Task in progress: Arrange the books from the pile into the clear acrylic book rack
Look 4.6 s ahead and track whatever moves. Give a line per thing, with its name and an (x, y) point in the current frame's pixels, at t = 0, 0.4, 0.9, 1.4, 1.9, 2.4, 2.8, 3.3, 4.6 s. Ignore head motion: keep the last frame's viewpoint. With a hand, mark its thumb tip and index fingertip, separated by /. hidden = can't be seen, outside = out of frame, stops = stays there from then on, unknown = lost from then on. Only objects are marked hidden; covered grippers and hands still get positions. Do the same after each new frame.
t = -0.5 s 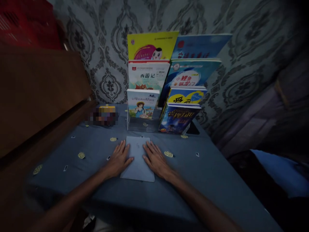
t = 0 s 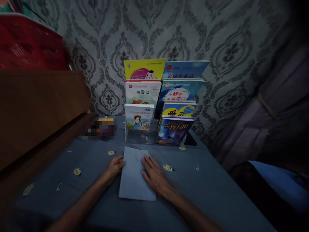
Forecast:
gray-blue notebook: (137, 173) (136, 165) (135, 154) (140, 122) (139, 111) (140, 115) (141, 113) (139, 121) (139, 123)
left hand: (128, 161)/(129, 158) (126, 155)/(128, 153) (123, 153)/(128, 149) (126, 123)/(130, 119) (126, 113)/(130, 108) (127, 116)/(130, 115) (128, 113)/(130, 114) (125, 117)/(127, 115) (126, 119)/(127, 117)
right hand: (142, 171)/(141, 159) (145, 158)/(143, 149) (148, 158)/(149, 162) (150, 127)/(150, 128) (152, 116)/(150, 118) (151, 118)/(150, 119) (152, 118)/(150, 113) (147, 123)/(148, 115) (147, 125)/(150, 114)

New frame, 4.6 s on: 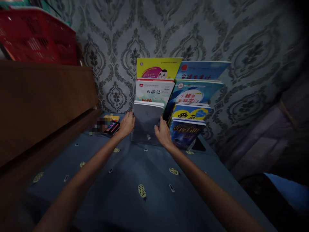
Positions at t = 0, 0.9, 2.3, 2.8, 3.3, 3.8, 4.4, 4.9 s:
red and black folk culture book: (107, 127) (103, 134) (137, 171) (135, 167) (136, 169) (135, 169) (135, 169) (138, 164)
left hand: (134, 118)/(135, 116) (106, 141)/(108, 134) (129, 155)/(133, 150) (124, 147)/(130, 142) (123, 147)/(129, 142) (125, 147)/(130, 143) (129, 153)/(132, 148) (126, 151)/(129, 147)
right hand: (155, 125)/(158, 115) (145, 163)/(142, 153) (142, 166)/(136, 160) (118, 177)/(110, 174) (122, 163)/(116, 159) (132, 157)/(128, 151) (145, 167)/(140, 158) (156, 159)/(151, 154)

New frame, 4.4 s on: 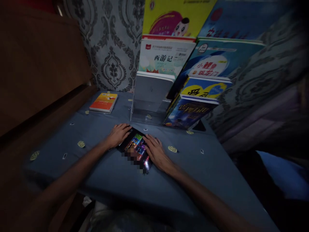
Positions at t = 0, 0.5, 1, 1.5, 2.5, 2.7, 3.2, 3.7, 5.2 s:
red and black folk culture book: (137, 148) (137, 144) (134, 143) (134, 143) (135, 143) (134, 144) (130, 162) (130, 180) (137, 139)
left hand: (129, 132)/(132, 128) (127, 131)/(129, 127) (143, 138)/(145, 134) (154, 143)/(159, 140) (145, 168)/(153, 165) (137, 163)/(142, 147) (124, 182)/(130, 162) (118, 190)/(128, 181) (134, 134)/(138, 130)
right hand: (146, 146)/(141, 137) (157, 139)/(152, 133) (161, 137)/(155, 133) (162, 136)/(157, 132) (157, 140)/(152, 136) (152, 144)/(147, 139) (146, 173)/(142, 158) (155, 193)/(145, 180) (146, 137)/(147, 129)

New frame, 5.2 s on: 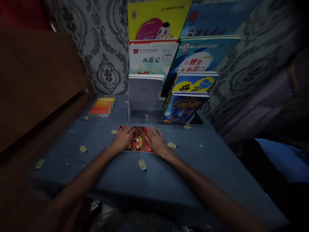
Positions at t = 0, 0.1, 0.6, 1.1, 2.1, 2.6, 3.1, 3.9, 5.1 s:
red and black folk culture book: (137, 139) (136, 139) (135, 140) (139, 153) (136, 147) stops
left hand: (133, 135)/(136, 130) (137, 136)/(139, 131) (126, 132)/(127, 127) (120, 151)/(121, 153) (140, 136)/(145, 131) (142, 139)/(147, 134) (146, 166)/(153, 161) (125, 138)/(129, 133) (125, 139)/(129, 132)
right hand: (145, 136)/(146, 128) (147, 136)/(147, 129) (147, 138)/(146, 131) (152, 144)/(147, 143) (147, 142)/(141, 138) (152, 136)/(148, 129) (151, 135)/(149, 128) (135, 141)/(134, 132) (138, 136)/(140, 127)

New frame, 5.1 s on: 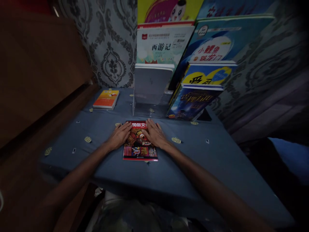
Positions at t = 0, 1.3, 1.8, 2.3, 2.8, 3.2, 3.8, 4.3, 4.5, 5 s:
red and black folk culture book: (140, 140) (140, 140) (140, 140) (140, 140) (140, 140) (139, 144) (147, 132) (144, 145) stops
left hand: (129, 132)/(133, 126) (139, 132)/(143, 125) (145, 130)/(150, 125) (135, 135)/(137, 126) (135, 150)/(135, 136) (131, 137)/(130, 131) (132, 137)/(139, 133) (126, 151)/(138, 150) (125, 152)/(138, 149) (127, 149)/(140, 145)
right hand: (142, 130)/(144, 121) (145, 132)/(147, 122) (146, 133)/(148, 121) (145, 132)/(146, 124) (144, 142)/(142, 133) (145, 147)/(144, 135) (157, 138)/(151, 133) (134, 141)/(126, 136) (131, 133)/(129, 125) (145, 153)/(142, 141)

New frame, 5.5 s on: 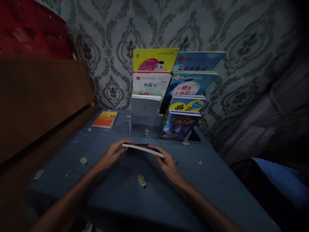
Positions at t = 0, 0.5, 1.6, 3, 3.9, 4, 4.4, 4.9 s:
red and black folk culture book: (143, 148) (143, 145) (146, 109) (146, 108) (147, 110) stops
left hand: (128, 147)/(132, 144) (128, 145)/(131, 146) (133, 108)/(135, 106) (134, 103)/(136, 101) (133, 103)/(136, 92) (134, 103)/(136, 92) (133, 106)/(133, 101) (132, 105)/(134, 105)
right hand: (153, 154)/(148, 146) (153, 151)/(149, 146) (158, 111)/(154, 109) (159, 108)/(156, 103) (156, 115)/(156, 107) (156, 115)/(155, 109) (157, 116)/(154, 112) (158, 117)/(154, 113)

